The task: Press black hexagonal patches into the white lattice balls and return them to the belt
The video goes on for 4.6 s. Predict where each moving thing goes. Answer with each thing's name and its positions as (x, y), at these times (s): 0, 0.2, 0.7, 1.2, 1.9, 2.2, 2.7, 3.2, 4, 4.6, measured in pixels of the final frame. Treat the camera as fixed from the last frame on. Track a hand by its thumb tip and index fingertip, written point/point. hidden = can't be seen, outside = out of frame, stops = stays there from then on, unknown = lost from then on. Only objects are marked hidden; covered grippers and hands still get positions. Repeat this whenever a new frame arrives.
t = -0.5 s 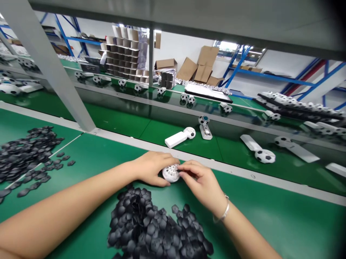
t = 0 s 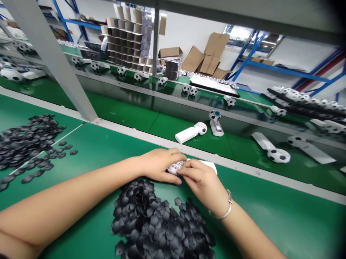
white lattice soccer ball with flat handle: (178, 168) (181, 166) (177, 161) (172, 167) (178, 168) (176, 161) (172, 167) (172, 168) (172, 165) (170, 162)
left hand: (180, 181)/(186, 163) (180, 174)/(186, 163) (169, 179)/(178, 162) (170, 192)/(175, 171) (178, 186)/(182, 173) (181, 177)/(178, 161) (174, 185)/(181, 163) (175, 185)/(181, 164) (178, 179)/(181, 166) (171, 176)/(179, 154)
right hand: (184, 172)/(176, 173) (186, 178)/(182, 181) (179, 203)/(173, 205) (180, 182)/(180, 185) (195, 189)/(193, 192) (197, 202)/(192, 203) (184, 180)/(185, 184) (187, 180)/(183, 183) (196, 192)/(187, 195) (194, 192)/(188, 196)

